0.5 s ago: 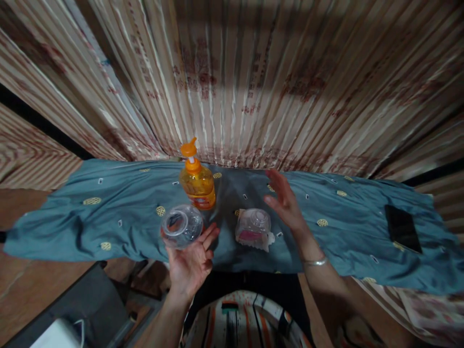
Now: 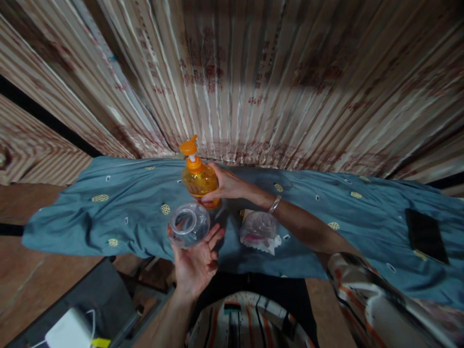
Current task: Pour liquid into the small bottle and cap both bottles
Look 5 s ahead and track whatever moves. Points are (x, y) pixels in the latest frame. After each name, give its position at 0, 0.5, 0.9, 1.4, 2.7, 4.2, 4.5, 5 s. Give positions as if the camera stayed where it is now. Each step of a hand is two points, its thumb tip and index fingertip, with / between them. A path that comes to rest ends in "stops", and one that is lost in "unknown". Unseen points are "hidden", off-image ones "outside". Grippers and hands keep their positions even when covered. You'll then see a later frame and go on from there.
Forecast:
orange pump bottle: (199, 180) (230, 177) (304, 178) (337, 179) (340, 181) stops
large clear bottle with orange label: (191, 226) (193, 229) (192, 224) (191, 221) (185, 214) (205, 197) (203, 189) (203, 185)
left hand: (174, 229)/(214, 223) (176, 230)/(208, 223) (174, 223)/(207, 216) (170, 220)/(207, 213) (166, 221)/(211, 211) (180, 215)/(220, 213) (196, 216)/(218, 215) (252, 246)/(236, 211)
right hand: (202, 201)/(198, 170) (228, 191)/(231, 169) (301, 190)/(302, 169) (337, 191)/(338, 172) (267, 246)/(276, 208) (208, 202)/(193, 187) (200, 191)/(191, 172) (218, 184)/(213, 151)

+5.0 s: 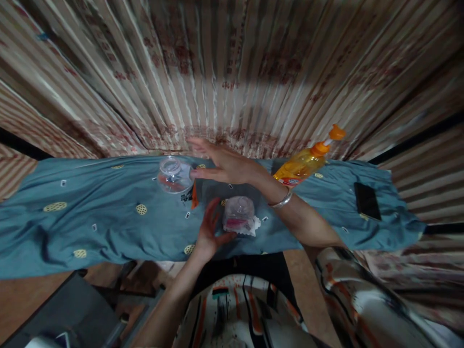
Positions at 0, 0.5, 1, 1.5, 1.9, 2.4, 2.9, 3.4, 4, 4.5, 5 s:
black bottle cap: (276, 201) (276, 201) (276, 201) (275, 201) (275, 202) (274, 202) (249, 194) (241, 201) stops
white bottle cap: (287, 213) (287, 213) (285, 211) (269, 200) (269, 207) (278, 223) stops
left hand: (234, 232)/(216, 202) (243, 224)/(232, 201) (244, 222)/(234, 208) stops
right hand: (193, 175)/(185, 143) (291, 221)/(301, 208) (280, 214)/(287, 204) (265, 209)/(266, 190) (265, 215)/(267, 200) (275, 210)/(283, 196) (253, 203)/(247, 192) (244, 206)/(238, 207) (243, 203)/(235, 201) (249, 202)/(235, 207) (234, 209)/(245, 202)

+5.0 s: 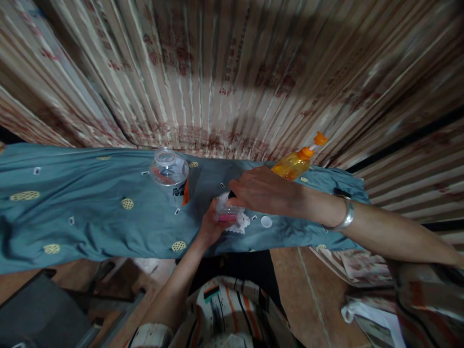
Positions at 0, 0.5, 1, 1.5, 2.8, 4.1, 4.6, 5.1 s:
white paper tissue: (241, 222) (241, 222) (241, 222) (241, 222) (241, 222) (241, 216) (243, 201) (244, 196)
left hand: (236, 220)/(226, 203) (236, 219)/(226, 203) (236, 220)/(226, 204) (236, 220)/(226, 203) (235, 219)/(224, 203) (232, 219)/(224, 202) (229, 224)/(219, 201) (238, 238)/(232, 213)
right hand: (227, 204)/(238, 196) (232, 206)/(223, 194) (231, 205)/(230, 195) (230, 202)/(235, 200) (239, 206)/(242, 190) (247, 206)/(232, 202) (242, 207)/(238, 191) (219, 217)/(237, 193)

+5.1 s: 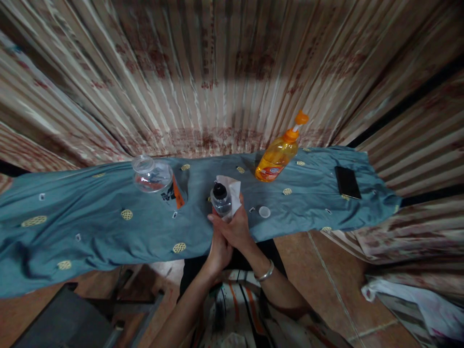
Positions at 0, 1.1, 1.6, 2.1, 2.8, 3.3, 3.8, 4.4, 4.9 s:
small clear bottle with pink label: (222, 203) (223, 194) (223, 197) (218, 203) (219, 207) (214, 196) (213, 212) (189, 215) (237, 192)
black bottle cap: (220, 191) (224, 185) (220, 183) (212, 186) (220, 192) (217, 184) (208, 200) (169, 207) (231, 178)
white paper tissue: (233, 191) (233, 193) (235, 194) (233, 211) (210, 189) (225, 193) (228, 199) (225, 214) (225, 214)
left hand: (236, 232)/(228, 210) (225, 202)/(220, 192) (233, 207)/(213, 184) (229, 208)/(209, 191) (230, 216)/(216, 198) (222, 202)/(215, 194) (224, 221)/(205, 203) (206, 225)/(184, 212) (245, 209)/(228, 191)
right hand: (210, 215)/(227, 189) (218, 219)/(232, 196) (241, 196)/(227, 187) (235, 205)/(224, 203) (219, 170)/(216, 188) (218, 218)/(221, 195) (236, 196)/(227, 197) (233, 209)/(239, 197) (233, 214)/(239, 191)

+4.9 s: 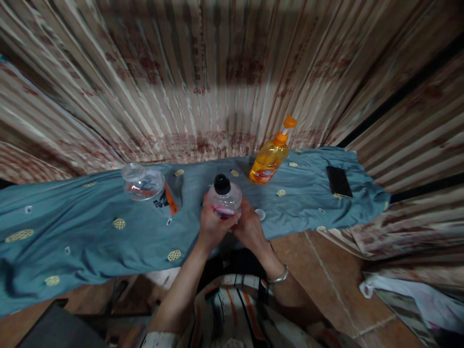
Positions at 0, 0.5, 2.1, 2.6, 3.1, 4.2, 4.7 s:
large clear bottle with orange label: (150, 187) (150, 187) (155, 191) (186, 216) (191, 221) (194, 220) (194, 219)
small clear bottle with pink label: (225, 199) (268, 178) (249, 188) stops
black bottle cap: (222, 184) (278, 165) (274, 171) stops
white bottle cap: (260, 215) (260, 215) (233, 211) (205, 203) (209, 209) (211, 212) (212, 208)
left hand: (239, 213)/(222, 195) (269, 197)/(259, 173) (182, 205)/(160, 196) (192, 229)/(173, 212) (191, 234)/(178, 215) stops
right hand: (229, 218)/(233, 195) (261, 195)/(264, 186) (228, 217)/(230, 202) (207, 213)/(199, 192) (212, 221)/(201, 213) (210, 227)/(208, 204) (210, 222)/(209, 209)

